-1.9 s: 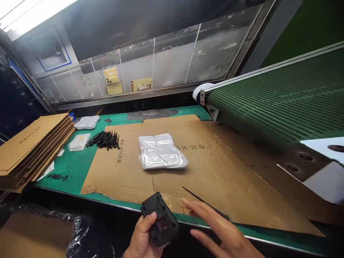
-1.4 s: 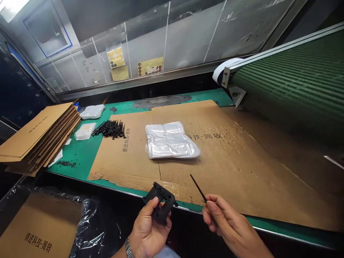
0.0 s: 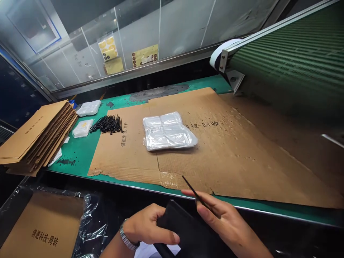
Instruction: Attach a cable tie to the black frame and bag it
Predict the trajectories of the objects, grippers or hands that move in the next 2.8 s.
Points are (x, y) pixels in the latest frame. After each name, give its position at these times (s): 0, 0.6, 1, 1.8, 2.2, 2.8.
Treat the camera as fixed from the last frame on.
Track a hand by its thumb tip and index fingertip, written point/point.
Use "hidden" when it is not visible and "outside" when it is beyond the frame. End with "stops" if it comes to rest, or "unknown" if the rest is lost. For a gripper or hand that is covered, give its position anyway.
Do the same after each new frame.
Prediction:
black plastic frame: (180, 228) (170, 198) (166, 195) (163, 210) (164, 216) (165, 212)
long black cable tie: (202, 201) (191, 188) (180, 213) (187, 199) (179, 218) hidden
left hand: (184, 241)/(179, 236) (163, 193)/(168, 190) (155, 191)/(160, 188) (161, 208)/(162, 194) (168, 206)/(169, 196) (163, 200)/(162, 188)
right hand: (192, 205)/(187, 203) (182, 188)/(181, 195) (186, 217)/(179, 222) (194, 205)/(186, 208) (184, 220)/(179, 227) unknown

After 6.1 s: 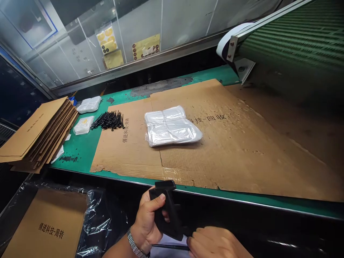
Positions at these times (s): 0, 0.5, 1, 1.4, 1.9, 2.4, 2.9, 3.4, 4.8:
black plastic frame: (168, 210) (167, 205) (169, 215) (173, 219) (172, 220) (167, 229) (151, 218) (145, 206) (165, 164)
long black cable tie: hidden hidden hidden (182, 212) (187, 206) (182, 199) (199, 190) (199, 164) (179, 167)
left hand: (167, 195)/(162, 193) (166, 195)/(160, 188) (165, 195)/(164, 190) (165, 201)/(162, 186) (165, 202)/(164, 187) (167, 216)/(174, 198) (156, 197)/(173, 203) (158, 196)/(162, 197) unknown

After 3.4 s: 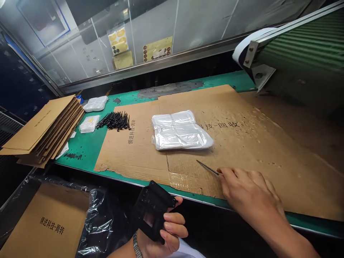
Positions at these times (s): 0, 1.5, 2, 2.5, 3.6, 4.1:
black plastic frame: (154, 211) (176, 169) stops
long black cable tie: (216, 173) (206, 176) stops
clear plastic bag: hidden hidden hidden (186, 150) (207, 191) (177, 187)
right hand: (223, 175)/(221, 180) (164, 139)/(168, 140) (162, 139)/(166, 140) (159, 129)/(164, 139) unknown

